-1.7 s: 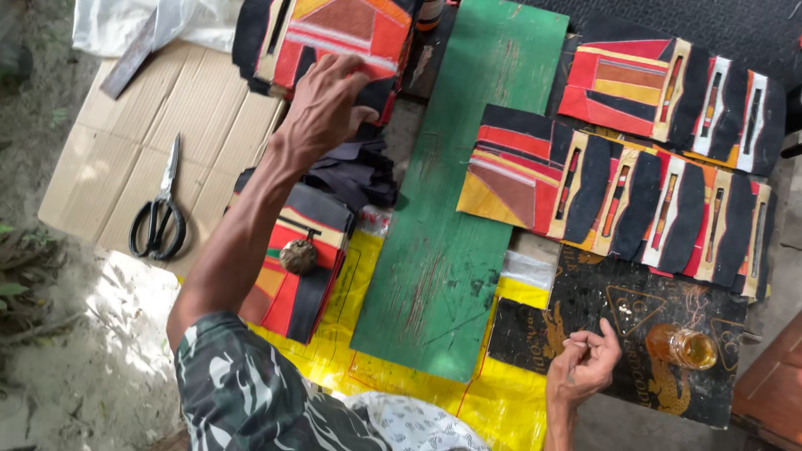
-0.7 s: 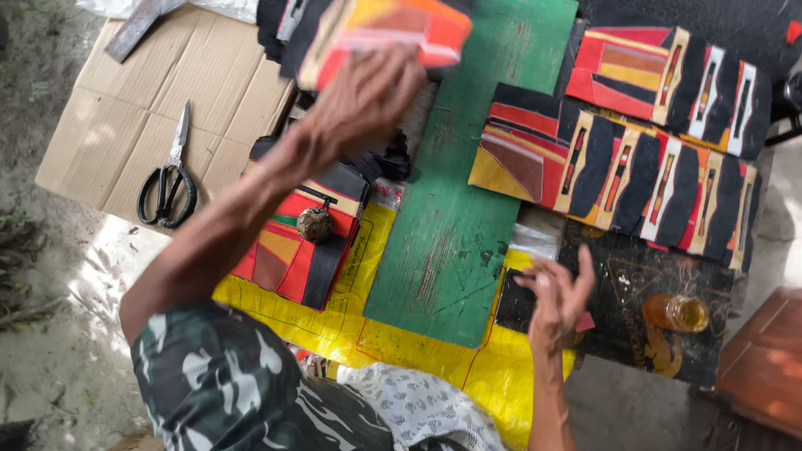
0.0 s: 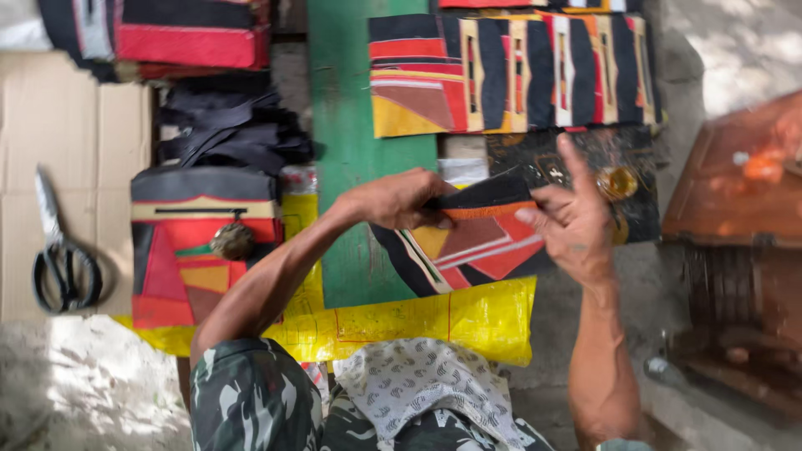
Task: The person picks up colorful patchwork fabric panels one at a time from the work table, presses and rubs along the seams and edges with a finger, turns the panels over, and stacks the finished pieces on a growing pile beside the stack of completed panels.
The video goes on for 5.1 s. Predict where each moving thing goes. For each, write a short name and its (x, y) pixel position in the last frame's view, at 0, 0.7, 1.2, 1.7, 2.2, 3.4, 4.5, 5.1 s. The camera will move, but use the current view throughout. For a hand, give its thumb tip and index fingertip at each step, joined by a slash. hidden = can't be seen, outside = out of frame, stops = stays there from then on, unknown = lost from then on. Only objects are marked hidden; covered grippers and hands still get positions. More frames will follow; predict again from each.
patchwork panel with cream slot trim and white stripes: (461, 233) (504, 196) (517, 196) (517, 202) (517, 207) (518, 207) (517, 208) (510, 213)
left hand: (448, 227)/(455, 203) (466, 197)/(473, 194) (480, 194)/(488, 184) (483, 203)/(487, 194) (486, 199)/(490, 184) (485, 198)/(491, 185) (490, 182)/(484, 169) (483, 226)/(513, 191)
right hand: (530, 210)/(577, 143) (628, 222)/(614, 190) (647, 232)/(638, 192) (657, 248)/(638, 228) (541, 302)/(564, 246) (489, 299)/(489, 246) (500, 291)/(486, 255) (634, 220)/(618, 195)

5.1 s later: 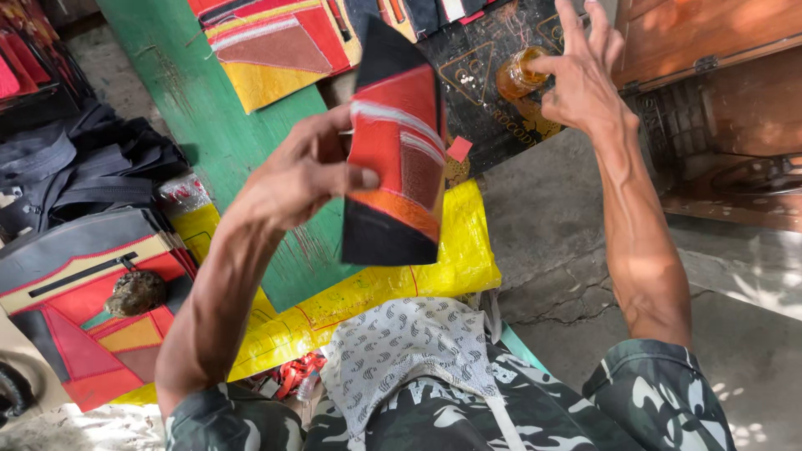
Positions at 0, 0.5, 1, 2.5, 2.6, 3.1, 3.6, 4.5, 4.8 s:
patchwork panel with cream slot trim and white stripes: (396, 157) (423, 171) (420, 167) (443, 196) stops
left hand: (369, 183)/(393, 129) (418, 230)/(402, 208) (369, 194)/(346, 169) (425, 256)/(404, 212) (426, 255)/(404, 211) (424, 254)/(404, 211) (422, 255)/(404, 213) stops
right hand: (556, 98)/(533, 76) (574, 111)/(551, 66) (559, 136)/(546, 77) (454, 220)/(465, 152) (465, 209)/(485, 144) (463, 210)/(477, 144) (463, 210)/(463, 149) (423, 229)/(402, 173) (422, 229)/(399, 172)

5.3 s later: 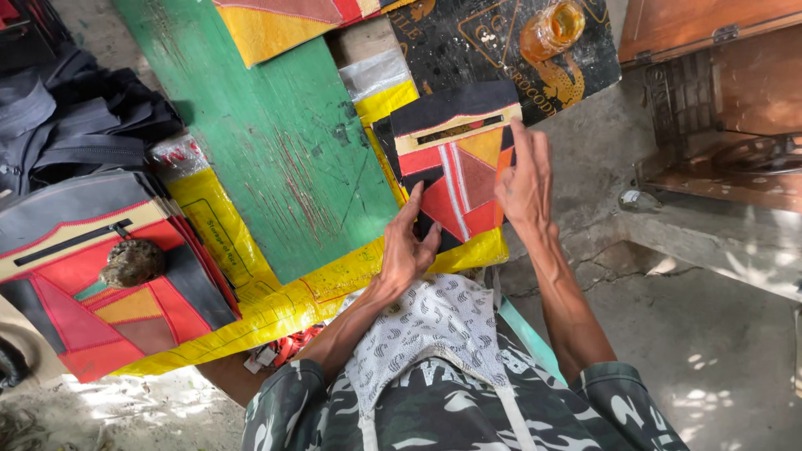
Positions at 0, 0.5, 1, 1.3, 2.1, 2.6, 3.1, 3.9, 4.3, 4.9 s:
patchwork panel with cream slot trim and white stripes: (456, 165) (458, 164) (461, 163) (461, 162) (459, 163) (461, 165) (462, 160) (440, 147) (395, 77) outside
left hand: (436, 226)/(417, 180) (436, 226)/(417, 179) (436, 224)/(417, 178) (436, 225)/(417, 179) (435, 227)/(418, 181) (435, 227)/(418, 181) (435, 228)/(418, 183) (394, 197)/(356, 156) (338, 93)/(335, 91) outside
right hand: (510, 169)/(514, 119) (516, 162)/(500, 114) (586, 60)/(583, 42) (586, 55)/(578, 43) (502, 173)/(504, 109) (475, 183)/(479, 117) (443, 191)/(419, 141) (556, 117)/(573, 95) (508, 110)/(525, 79) (478, 86)/(496, 57)

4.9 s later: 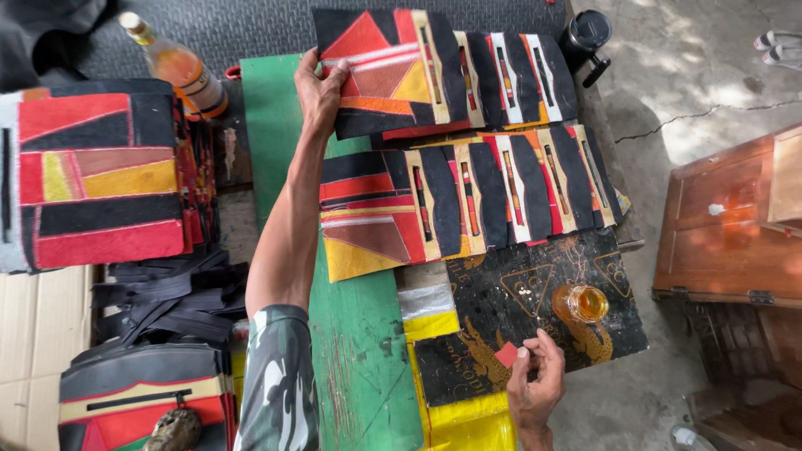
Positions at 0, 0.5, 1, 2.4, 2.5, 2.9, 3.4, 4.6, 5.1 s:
patchwork panel with cream slot trim and white stripes: (388, 73) (392, 89) (398, 117) (398, 117) (398, 117) hidden hidden hidden hidden
patchwork panel with white slot trim and red and black bands: (78, 178) (78, 178) (78, 178) (365, 370) (369, 375) (434, 377) (450, 341) (491, 353) (495, 356)
left hand: (347, 58)/(336, 47) (351, 81)/(337, 65) (240, 202)/(220, 182) (432, 431)/(421, 397) (418, 400)/(401, 353) (384, 396)/(389, 383) (410, 359)/(415, 352) (463, 360)/(465, 346) (462, 362)/(458, 348)
right hand: (523, 352)/(541, 332) (525, 353)/(540, 335) (526, 344)/(543, 323) (446, 379)/(473, 310) (436, 376)/(475, 309) (622, 396)/(619, 371) (618, 357)/(595, 325) outside/(556, 404) outside/(546, 396)

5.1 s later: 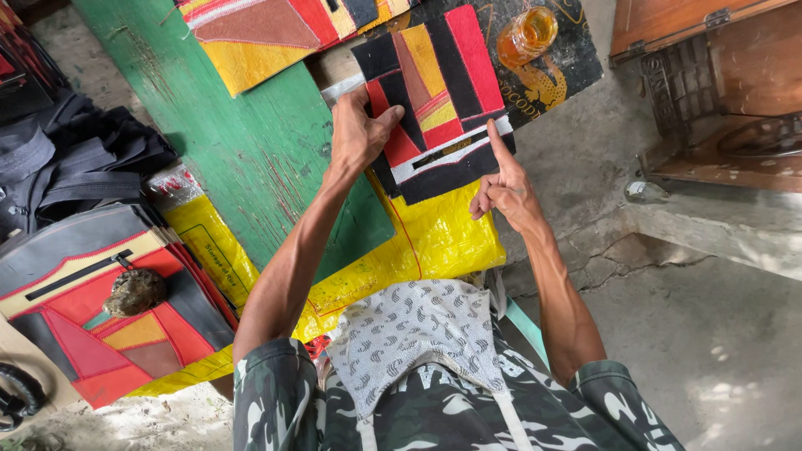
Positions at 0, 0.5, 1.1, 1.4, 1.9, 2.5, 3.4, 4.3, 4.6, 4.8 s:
patchwork panel with white slot trim and red and black bands: (434, 103) (434, 105) (437, 101) (439, 99) (438, 100) (409, 129) (443, 159) (449, 167) stops
left hand: (398, 110)/(391, 100) (397, 109)/(388, 99) (396, 110)/(388, 98) (397, 107)/(388, 100) (396, 103)/(389, 90) (352, 143)/(389, 60) (431, 248)/(431, 223) (421, 205)/(401, 167) (424, 212)/(400, 171) (424, 212)/(402, 172)
right hand: (488, 196)/(489, 125) (488, 190)/(491, 121) (465, 196)/(457, 135) (441, 215)/(412, 159) (444, 217)/(410, 160) (579, 61)/(554, 31) (576, 77)/(551, 38) (488, 182)/(498, 114) (486, 182)/(490, 112) (479, 183)/(484, 111)

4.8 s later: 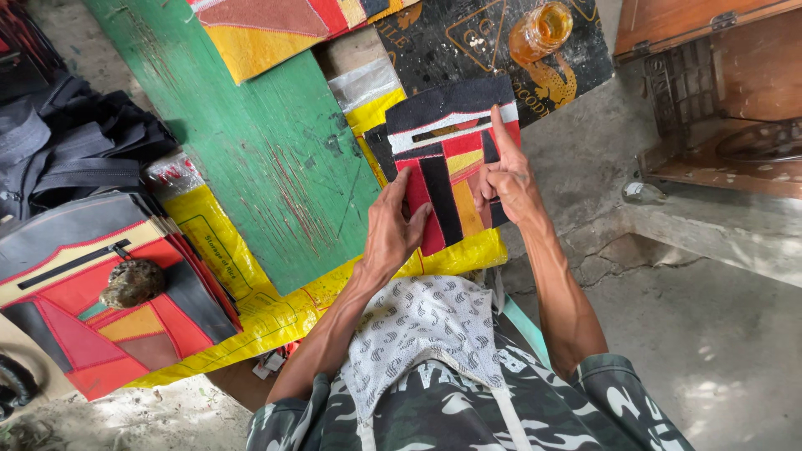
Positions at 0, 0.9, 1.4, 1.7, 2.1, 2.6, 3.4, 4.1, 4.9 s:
right hand: (485, 181)/(492, 108) (479, 174)/(492, 105) (471, 178)/(462, 109) (438, 195)/(412, 134) (434, 194)/(409, 132) (509, 166)/(504, 118) (580, 64)/(575, 48) (540, 103)/(532, 99) (497, 157)/(499, 106)

